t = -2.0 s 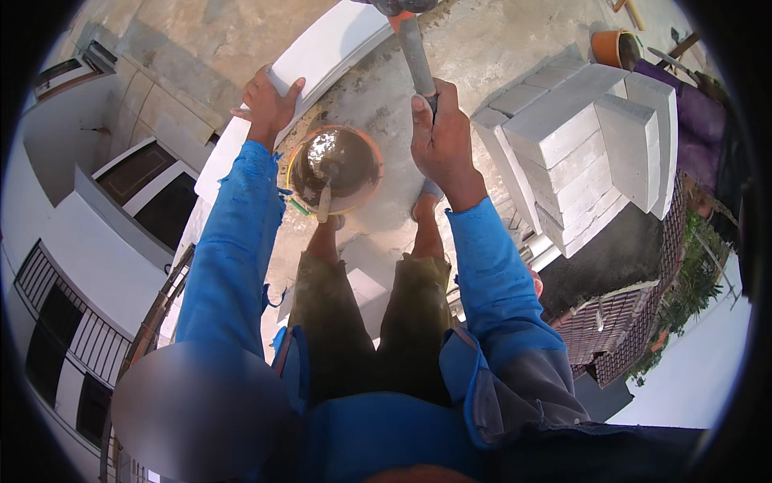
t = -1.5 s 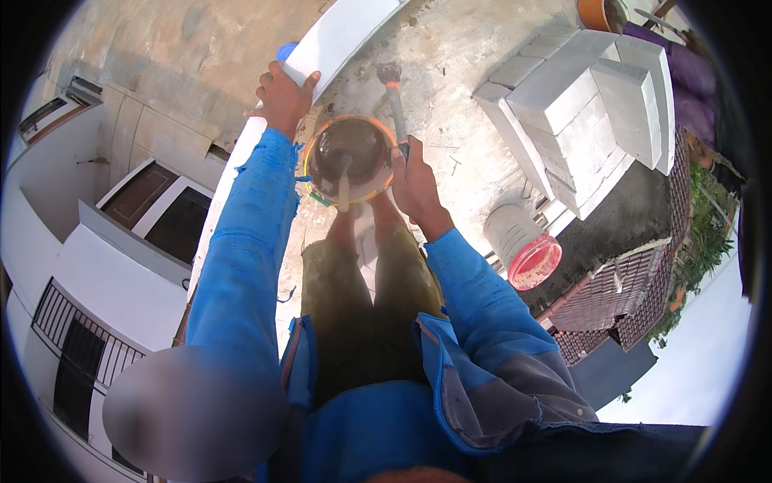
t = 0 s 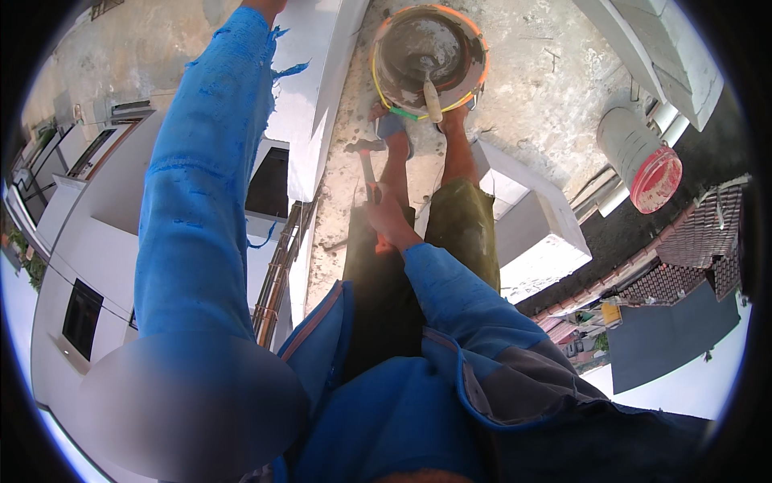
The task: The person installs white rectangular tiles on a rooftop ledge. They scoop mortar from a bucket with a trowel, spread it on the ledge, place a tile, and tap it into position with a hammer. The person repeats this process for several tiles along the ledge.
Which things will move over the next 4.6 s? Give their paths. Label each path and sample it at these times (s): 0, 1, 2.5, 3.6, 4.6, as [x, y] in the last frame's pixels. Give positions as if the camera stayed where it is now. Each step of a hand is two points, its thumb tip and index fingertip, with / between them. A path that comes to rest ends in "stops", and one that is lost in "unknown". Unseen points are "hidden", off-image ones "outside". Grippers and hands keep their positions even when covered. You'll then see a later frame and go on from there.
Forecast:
hammer with orange and grey handle: [368, 175] [324, 216] [333, 169] [361, 45] outside
left hand: outside outside [318, 41]/[281, 10] [316, 93]/[284, 68] outside
right hand: [367, 203]/[368, 191] [347, 228]/[347, 223] [365, 179]/[353, 168] [393, 91]/[414, 85] outside

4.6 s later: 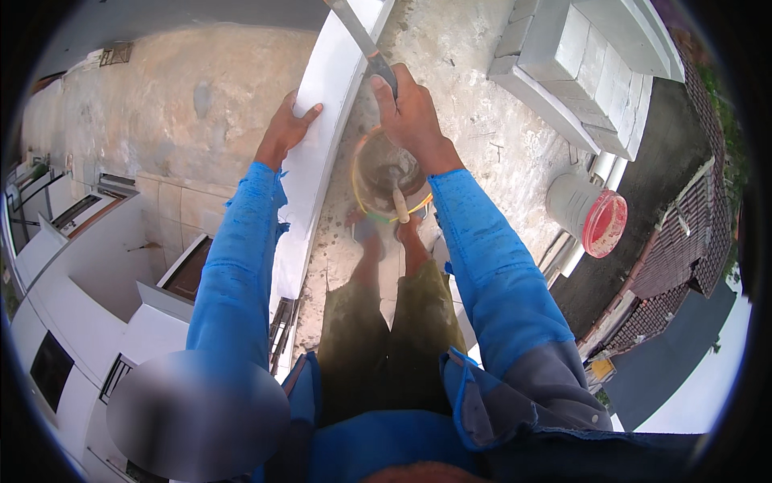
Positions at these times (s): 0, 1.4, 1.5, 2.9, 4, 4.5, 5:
hammer with orange and grey handle: [356, 30] [349, 310] [346, 307] [361, 135] [340, 222] [381, 136] [453, 205]
left hand: [322, 104]/[302, 91] [304, 202]/[284, 184] [304, 202]/[285, 184] [304, 190]/[285, 171] [298, 199]/[280, 181] [301, 194]/[281, 176] [304, 193]/[278, 175]
right hand: [371, 81]/[384, 84] [373, 320]/[366, 306] [370, 316]/[362, 302] [361, 235]/[369, 223] [340, 247]/[323, 257] [362, 231]/[372, 218] [430, 283]/[440, 289]

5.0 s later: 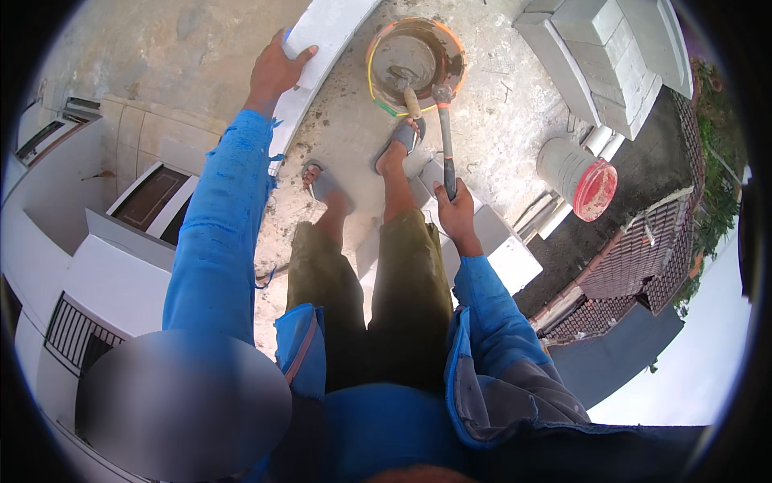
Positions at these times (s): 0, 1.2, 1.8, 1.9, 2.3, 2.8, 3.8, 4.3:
hammer with orange and grey handle: [445, 135] [448, 251] stops
trowel with wooden handle: [408, 92] [405, 74] [393, 138] [382, 162] [386, 170] [369, 201] [365, 170] [342, 179]
orange mortar bucket: [416, 65] [420, 76] [368, 137] [363, 151] [355, 175] [364, 169] [348, 175] [344, 174]
left hand: [317, 49]/[288, 32] [367, 97]/[382, 98] [334, 150]/[347, 150] [329, 163]/[343, 163] [326, 190]/[341, 191] [327, 190]/[337, 193] [306, 185]/[315, 184] [305, 170]/[311, 169]
right hand: [438, 183]/[446, 193] [409, 93]/[417, 80] [415, 142]/[421, 140] [408, 166]/[414, 165] [415, 167]/[422, 169] [387, 197]/[384, 204] [385, 172]/[390, 171] [367, 183]/[368, 167]

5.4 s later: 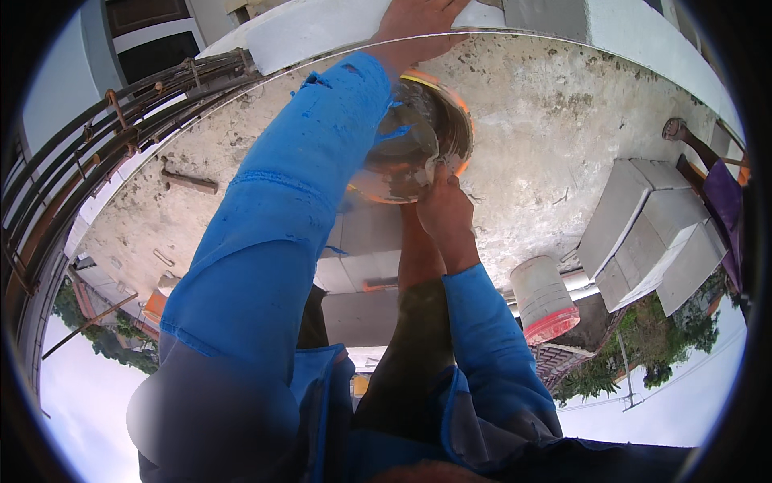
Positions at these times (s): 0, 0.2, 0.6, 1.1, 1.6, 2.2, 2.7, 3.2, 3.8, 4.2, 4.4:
trowel with wooden handle: [422, 159] [386, 160] [401, 147] [407, 170] [315, 35] [364, 39] [422, 135] [379, 157] [400, 151] [384, 37] [448, 23]
left hand: [472, 29]/outside [402, 36]/outside [329, 79]/[278, 71] [334, 333]/[313, 305] [339, 317]/[323, 298] [338, 318]/[321, 299] [332, 317]/[314, 298] [331, 320]/[316, 300] [334, 318]/[319, 301] stops
right hand: [422, 189]/[436, 167] [392, 192]/[402, 169] [395, 180]/[404, 159] [450, 195]/[445, 180] [382, 72]/[375, 43] [425, 72]/[425, 45] [450, 174]/[453, 144] [362, 189]/[370, 186] [429, 194]/[429, 175] [445, 88]/[446, 64] [483, 66]/[484, 42]

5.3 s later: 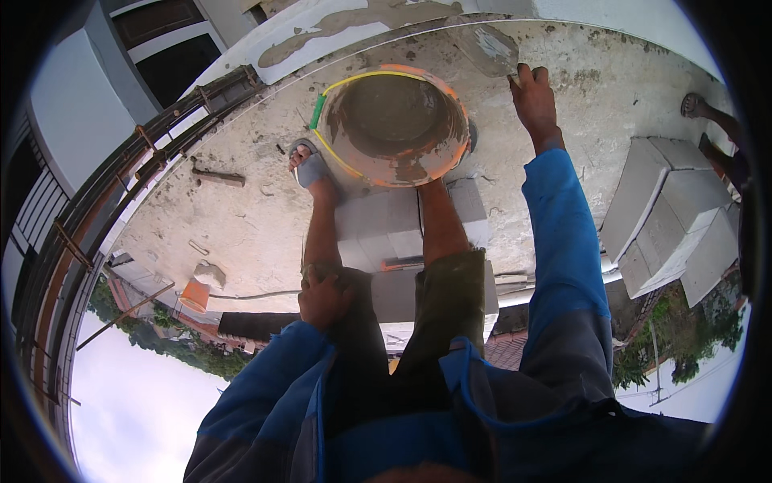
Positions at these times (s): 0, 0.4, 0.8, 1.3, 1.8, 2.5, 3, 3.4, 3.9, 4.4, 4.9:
trowel with wooden handle: [496, 52] [433, 141] [376, 144] [433, 73] [424, 15] [381, 141] [372, 133] [439, 73] [569, 120] outside outside
left hand: [351, 291]/[335, 277] [342, 290]/[330, 273] [336, 289]/[323, 274] [342, 286]/[327, 271] [341, 289]/[328, 271] [333, 287]/[321, 270] [336, 288]/[323, 271] [343, 282]/[326, 267] [353, 280]/[336, 264] [342, 266]/[329, 251] [333, 269]/[318, 254]
right hand: [509, 79]/[516, 68] [456, 185]/[462, 164] [399, 171]/[403, 162] [468, 121]/[466, 98] [467, 77]/[475, 53] [370, 168]/[377, 168] [389, 176]/[396, 159] [462, 118]/[462, 103] [587, 167]/[571, 162] [611, 34]/[584, 4] [628, 46]/[607, 1]

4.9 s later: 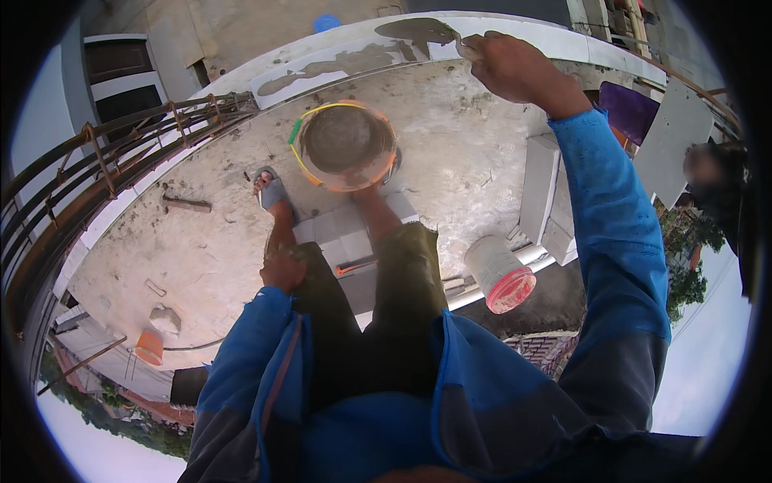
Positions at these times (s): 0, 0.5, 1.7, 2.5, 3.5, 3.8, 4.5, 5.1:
trowel with wooden handle: [422, 31] [542, 34] [326, 162] stops
white rectangular block: [667, 139] [667, 139] [667, 139] [644, 149] [313, 480] outside [387, 80] [337, 17]
left hand: [302, 259]/[287, 252] [296, 250]/[275, 245] [179, 228]/[189, 220] [295, 335]/[286, 327] [289, 407]/[282, 374] [322, 350]/[318, 319] [432, 209]/[415, 203] [469, 184]/[447, 184]
right hand: [476, 62]/[468, 43] [553, 48]/[550, 43] [471, 257]/[476, 242] [672, 175]/[668, 155] outside outside [473, 139]/[340, 84] [370, 42]/[265, 10]

